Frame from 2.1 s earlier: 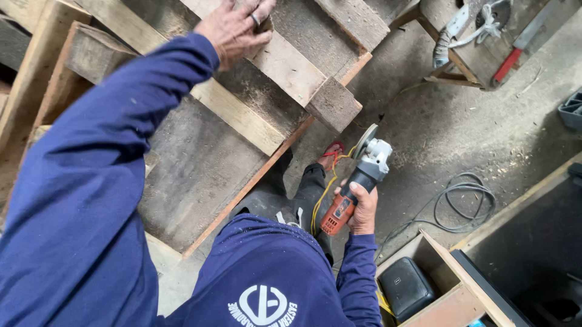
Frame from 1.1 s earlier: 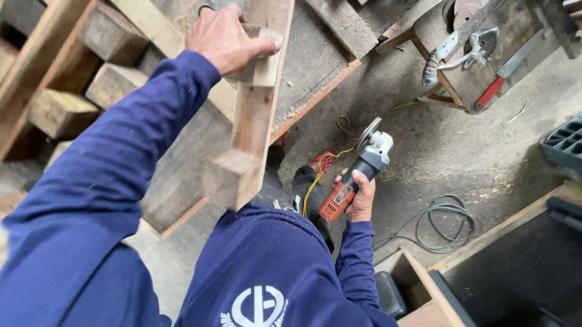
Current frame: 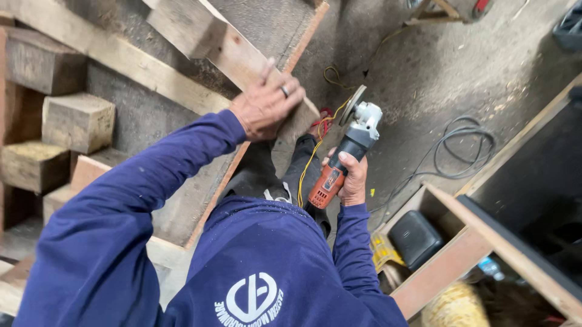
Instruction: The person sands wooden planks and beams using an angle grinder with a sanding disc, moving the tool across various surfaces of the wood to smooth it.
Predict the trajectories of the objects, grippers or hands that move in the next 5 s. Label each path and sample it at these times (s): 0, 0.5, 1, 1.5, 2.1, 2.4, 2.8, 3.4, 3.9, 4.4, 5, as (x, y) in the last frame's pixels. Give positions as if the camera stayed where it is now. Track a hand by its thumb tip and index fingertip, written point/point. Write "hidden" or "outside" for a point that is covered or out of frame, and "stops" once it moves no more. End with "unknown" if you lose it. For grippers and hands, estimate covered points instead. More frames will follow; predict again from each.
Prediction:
orange and grey angle grinder: (348, 150) (326, 139) (322, 139) (331, 126) (335, 121) (333, 124) (330, 119) (325, 132) (327, 132) (330, 125) (335, 131)
pallet plank with grey blocks: (193, 27) outside (192, 10) (193, 9) (194, 12) (195, 13) (195, 14) (193, 19) (191, 20) (191, 19) (190, 24)
left hand: (272, 119)/(301, 86) (306, 56)/(301, 15) (299, 40)/(296, 43) (302, 30)/(292, 43) (301, 33)/(291, 42) (302, 31)/(293, 38) (302, 33)/(293, 38) (301, 32)/(292, 38) (301, 29)/(291, 37) (302, 32)/(292, 40) (300, 34)/(291, 38)
right hand: (344, 155)/(337, 150) (321, 148)/(311, 144) (318, 145)/(309, 140) (326, 133)/(316, 128) (331, 128)/(322, 122) (330, 128)/(322, 122) (325, 120)/(320, 119) (320, 134)/(316, 129) (322, 138)/(320, 129) (324, 127)/(320, 123) (330, 138)/(324, 127)

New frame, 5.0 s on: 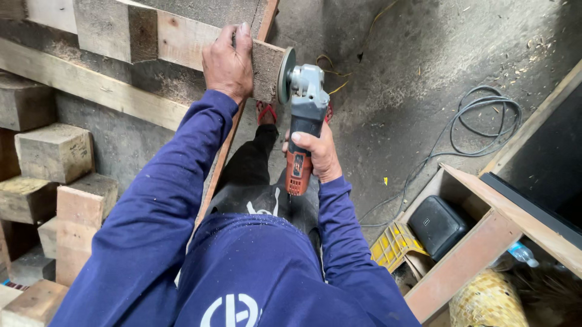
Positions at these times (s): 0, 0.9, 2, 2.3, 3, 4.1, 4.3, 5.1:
orange and grey angle grinder: (305, 125) (292, 148) (304, 122) (306, 113) (342, 113) outside outside outside
pallet plank with grey blocks: (118, 30) (121, 33) (119, 20) (117, 16) (118, 28) outside outside outside
left hand: (245, 21)/(242, 27) (246, 24)/(244, 33) (246, 18)/(245, 26) (245, 13)/(241, 17) (215, 21)/(220, 20) outside outside outside
right hand: (297, 135)/(294, 122) (284, 160)/(279, 152) (299, 128)/(298, 114) (302, 120)/(297, 112) (334, 128)/(335, 110) outside outside outside

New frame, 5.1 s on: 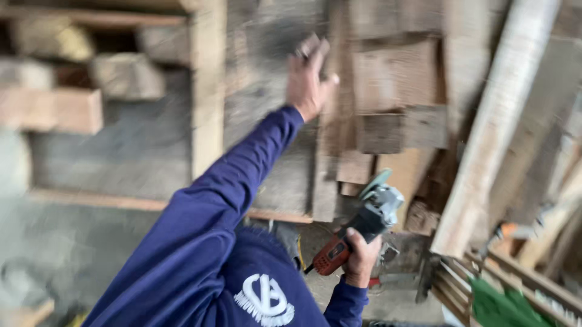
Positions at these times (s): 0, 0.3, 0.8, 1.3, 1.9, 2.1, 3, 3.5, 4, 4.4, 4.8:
orange and grey angle grinder: (366, 223) (313, 208) (191, 173) (152, 164) (170, 168) (213, 184) (316, 201) (276, 173) (253, 161) (249, 157) (251, 153)
pallet plank with tan blocks: outside outside outside outside outside (79, 47) (240, 107) (248, 108) stops
left hand: (336, 82)/(323, 45) (260, 153)/(258, 142) (67, 141)/(18, 77) outside outside (49, 107)/(46, 87) (230, 157)/(219, 135) (265, 193)/(265, 182) (258, 177)/(267, 170) (259, 171)/(265, 167) (263, 165)/(267, 160)
right hand: (353, 230)/(358, 219) (304, 217)/(310, 204) (176, 180)/(192, 171) (137, 174)/(155, 164) (151, 177)/(173, 170) (198, 190)/(212, 184) (300, 209)/(311, 198) (264, 188)/(282, 172) (236, 199)/(265, 162) (230, 194)/(262, 159) (236, 190)/(264, 153)

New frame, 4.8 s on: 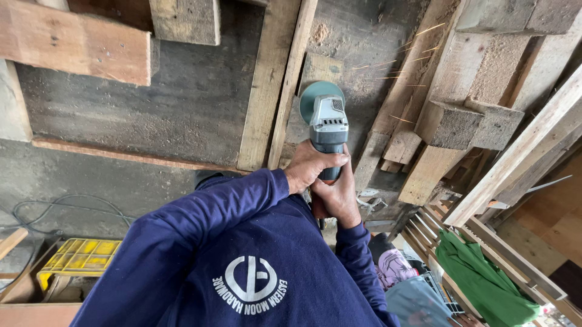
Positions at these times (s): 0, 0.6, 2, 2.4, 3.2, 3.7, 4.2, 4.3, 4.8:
orange and grey angle grinder: (327, 141) (327, 140) (331, 138) (329, 123) (330, 110) (339, 123) (350, 118) (350, 127) (349, 112)
left hand: (344, 159)/(343, 150) (345, 160)/(344, 155) (351, 152)/(350, 144) (348, 136)/(347, 131) (348, 132)/(348, 133) (360, 135)/(358, 132) (370, 135)/(365, 133) (371, 140)/(367, 137) (367, 132)/(365, 130)
right hand: (313, 179)/(338, 141) (316, 183)/(340, 142) (321, 176)/(344, 131) (321, 165)/(342, 119) (323, 164)/(342, 120) (330, 164)/(347, 125) (339, 160)/(353, 126) (340, 164)/(353, 133) (338, 159)/(353, 124)

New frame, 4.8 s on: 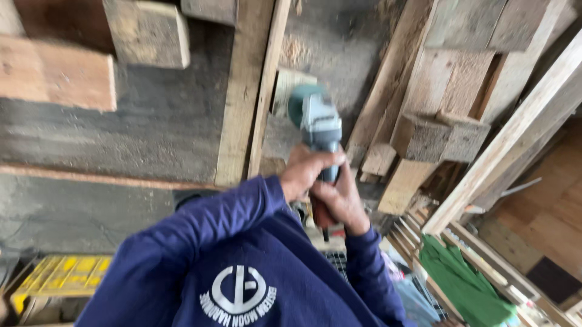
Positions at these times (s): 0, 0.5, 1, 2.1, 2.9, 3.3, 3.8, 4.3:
orange and grey angle grinder: (321, 138) (314, 140) (310, 151) (301, 157) (296, 169) (309, 165) (320, 160) (322, 163)
left hand: (339, 158)/(337, 156) (336, 153)/(334, 152) (329, 163)/(329, 158) (321, 174)/(322, 166) (315, 181)/(314, 177) (325, 186)/(323, 184) (337, 179)/(334, 177) (341, 177)/(341, 172)
right hand: (312, 186)/(326, 149) (309, 184)/(325, 145) (305, 193)/(319, 150) (297, 200)/(321, 155) (288, 210)/(307, 165) (298, 210)/(317, 171) (312, 204)/(325, 170) (315, 203)/(330, 167)

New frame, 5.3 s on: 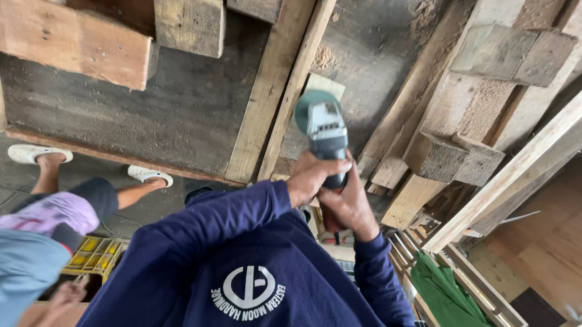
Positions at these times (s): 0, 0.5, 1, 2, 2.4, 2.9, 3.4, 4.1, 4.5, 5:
orange and grey angle grinder: (327, 145) (329, 148) (361, 148) (336, 135) (338, 156) (323, 164) (319, 158) (330, 162) (367, 179) (391, 196)
pallet plank with tan blocks: (303, 86) (303, 86) (303, 86) (303, 86) (303, 86) (303, 86) (303, 86) (303, 86) (307, 101) (330, 104)
left hand: (346, 167)/(344, 159) (346, 168)/(345, 162) (371, 175)/(369, 165) (351, 163)/(349, 159) (344, 188)/(342, 179) (318, 195)/(321, 181) (315, 191)/(318, 177) (329, 195)/(328, 175) (292, 161)/(267, 133) (314, 167)/(315, 140)
right hand: (318, 194)/(340, 148) (317, 193)/(339, 151) (335, 188)/(355, 164) (318, 187)/(334, 161) (309, 200)/(330, 182) (288, 206)/(316, 189) (283, 201)/(314, 184) (300, 206)/(324, 184) (340, 209)/(362, 185) (366, 220)/(382, 198)

